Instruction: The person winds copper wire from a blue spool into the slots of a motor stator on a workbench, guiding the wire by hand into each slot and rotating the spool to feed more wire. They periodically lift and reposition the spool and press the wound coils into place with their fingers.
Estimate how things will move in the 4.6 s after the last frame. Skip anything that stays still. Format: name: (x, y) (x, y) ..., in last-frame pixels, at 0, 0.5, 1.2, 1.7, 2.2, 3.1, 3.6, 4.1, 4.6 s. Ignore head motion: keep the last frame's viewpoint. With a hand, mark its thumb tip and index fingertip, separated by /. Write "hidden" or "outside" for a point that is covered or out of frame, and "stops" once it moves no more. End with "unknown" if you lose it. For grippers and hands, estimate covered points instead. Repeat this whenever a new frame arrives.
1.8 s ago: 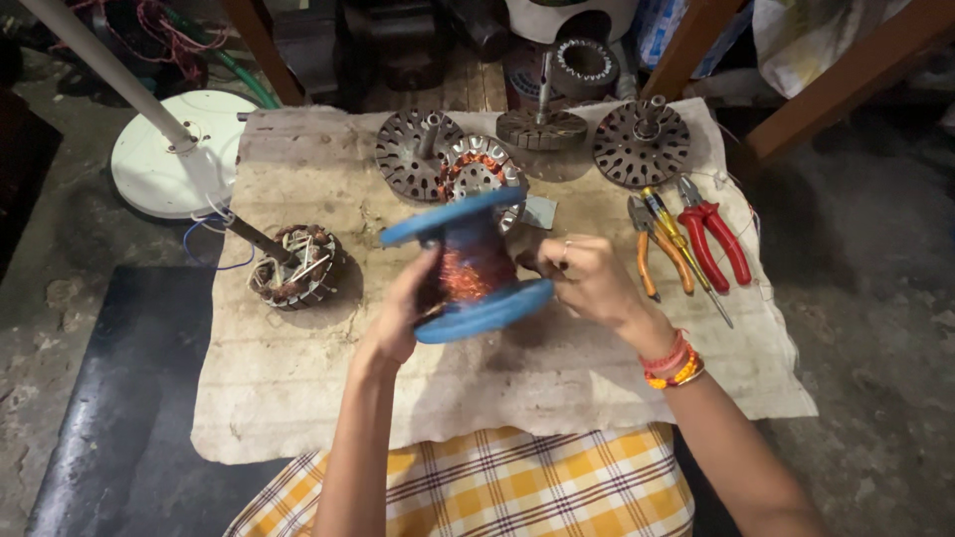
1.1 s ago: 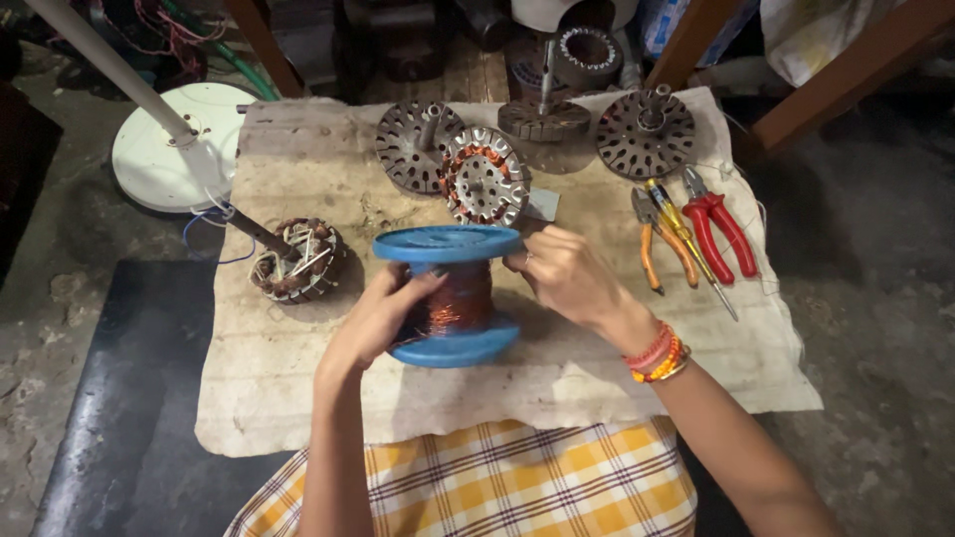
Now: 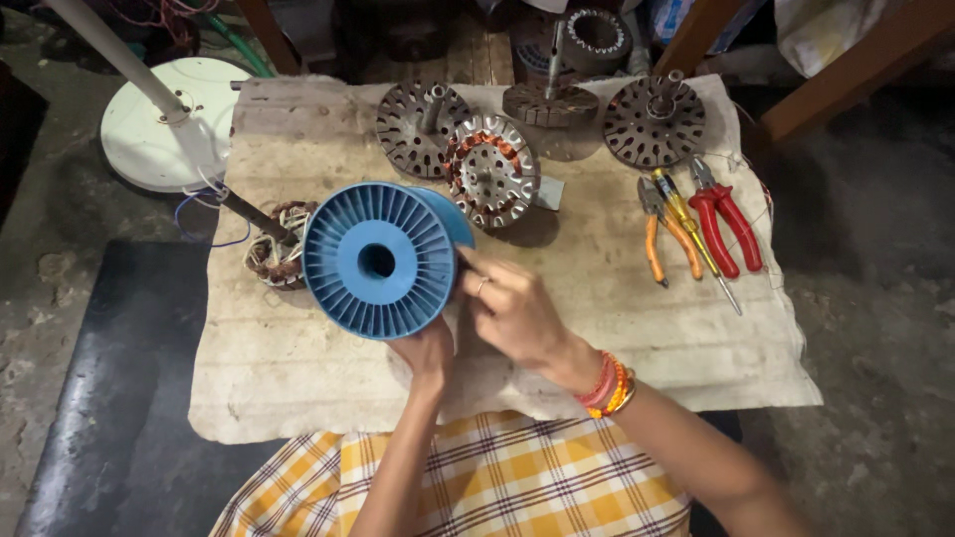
blue spool of copper wire: (391, 254) (326, 251) (374, 250) (384, 218) stops
motor stator with copper coils and white slot liners: (491, 172) (491, 172) (491, 172) (491, 172) (509, 182) (503, 156) (507, 149) (512, 157) (515, 159)
left hand: (424, 287)/(407, 269) (361, 278)/(343, 266) (402, 270)/(378, 258) (444, 272)/(364, 250) (519, 190)/(482, 138) (455, 165)/(469, 142) (448, 164)/(474, 145) (497, 182)/(492, 148) (504, 180)/(497, 147)
right hand: (478, 297)/(458, 277) (505, 152)/(490, 144) (510, 108)/(492, 86) (510, 150)/(498, 111) (508, 159)/(505, 108) (504, 154)/(479, 111) (483, 150)/(461, 125) (500, 108)/(481, 93) (499, 121)/(483, 90)

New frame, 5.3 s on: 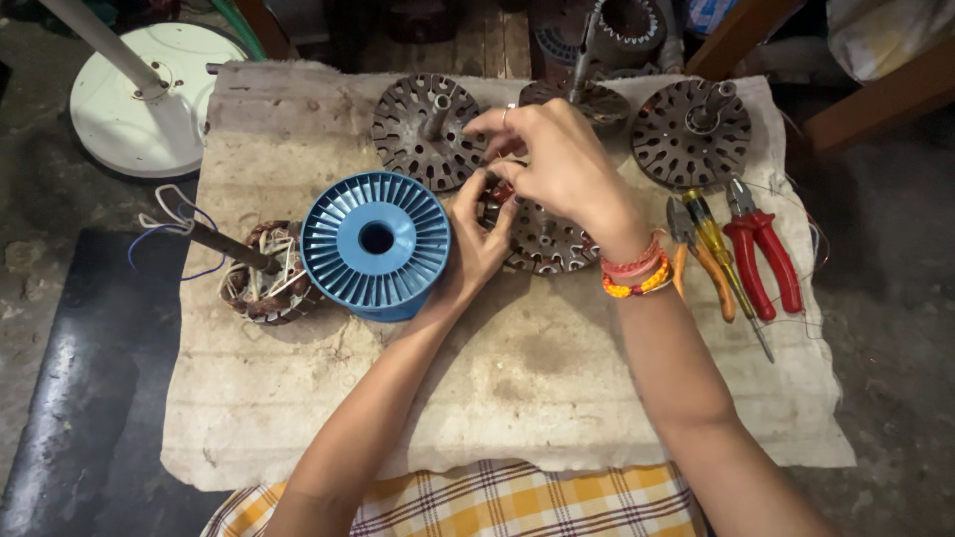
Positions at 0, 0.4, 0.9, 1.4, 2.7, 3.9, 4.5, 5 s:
left hand: (516, 196)/(507, 173) (517, 202)/(501, 172) (517, 202)/(503, 170) (516, 202)/(502, 174) (520, 206)/(511, 169) (560, 252)/(536, 218) (520, 206)/(511, 168) (530, 212)/(526, 173)
right hand: (495, 163)/(470, 124) (506, 160)/(475, 133) (514, 167)/(482, 151) (510, 163)/(488, 130) (544, 164)/(525, 126) (549, 168)/(527, 137) (562, 157)/(545, 119) (556, 133)/(547, 110)

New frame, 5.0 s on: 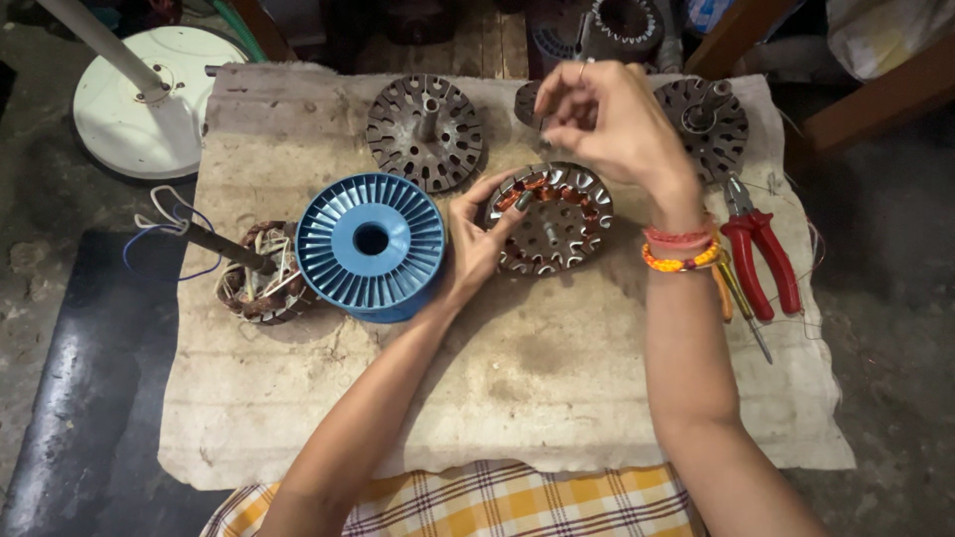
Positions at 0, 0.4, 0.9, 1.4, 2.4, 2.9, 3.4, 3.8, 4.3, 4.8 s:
right hand: (550, 132)/(541, 109) (514, 101)/(513, 75) (527, 173)/(496, 96) (568, 140)/(535, 75) (526, 153)/(501, 75) (536, 153)/(509, 86) (604, 62)/outside (572, 132)/(579, 37) (551, 148)/(531, 71) (546, 99)/(551, 23)

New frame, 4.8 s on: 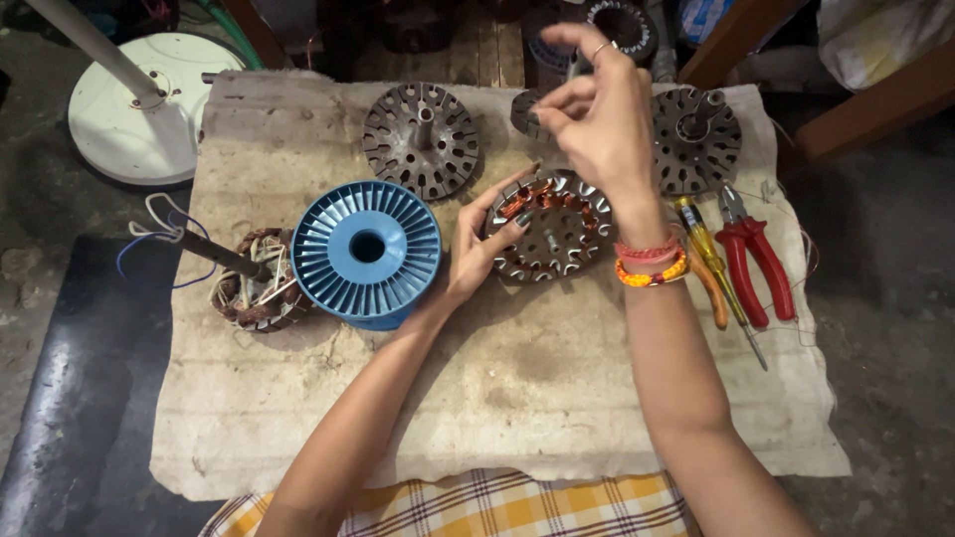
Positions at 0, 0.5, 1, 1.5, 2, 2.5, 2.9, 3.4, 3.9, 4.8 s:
right hand: (541, 110)/(546, 36) (509, 147)/(506, 58) (522, 162)/(496, 94) (519, 169)/(489, 104) (580, 101)/(582, 27) (561, 108)/(574, 26) (542, 155)/(528, 92) (529, 148)/(510, 78) (577, 77)/outside (520, 153)/(491, 99)

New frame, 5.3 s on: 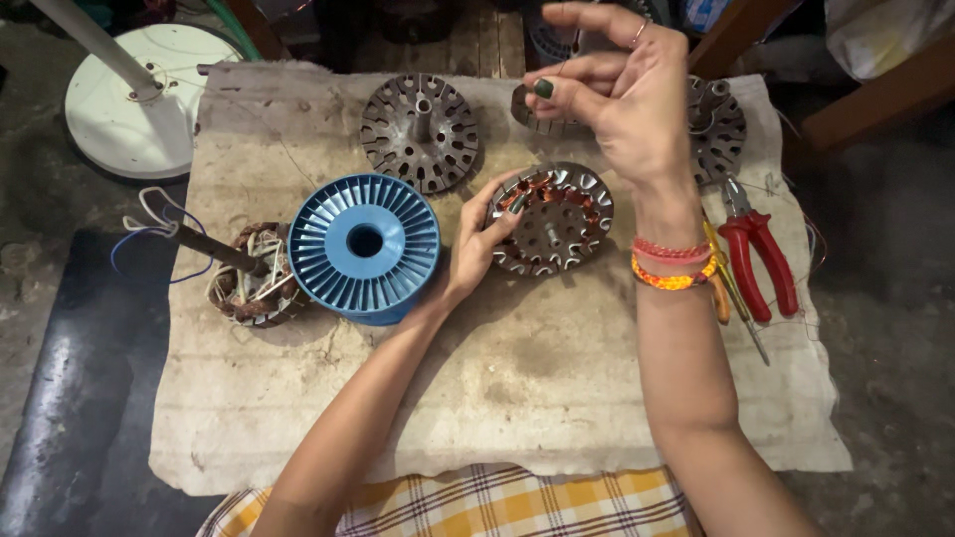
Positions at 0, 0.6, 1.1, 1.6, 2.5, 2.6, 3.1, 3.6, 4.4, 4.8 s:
right hand: (541, 84)/(547, 11) (556, 150)/(526, 86) (535, 114)/(520, 46) (502, 127)/(484, 61) (590, 54)/outside (578, 70)/outside (563, 156)/(539, 85) (527, 136)/(495, 90) (576, 80)/outside (561, 156)/(536, 88)

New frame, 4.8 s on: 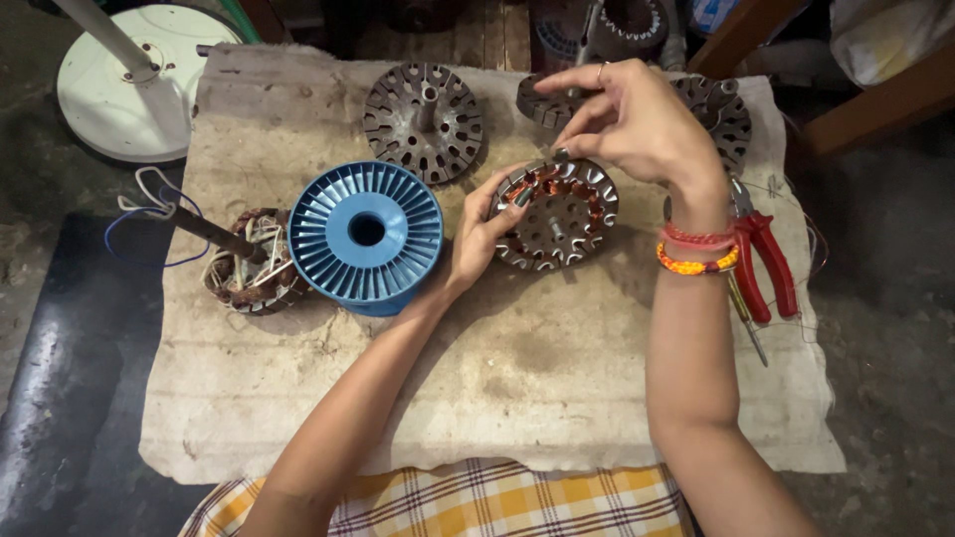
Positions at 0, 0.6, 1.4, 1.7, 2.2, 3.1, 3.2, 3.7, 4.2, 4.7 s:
right hand: (566, 150)/(543, 81) (534, 122)/(515, 56) (561, 128)/(553, 69) (566, 166)/(544, 116) (570, 155)/(550, 119) (517, 102)/(507, 82) (526, 85)/(521, 66) (536, 125)/(527, 64) (563, 154)/(537, 105) (543, 114)/(526, 74)

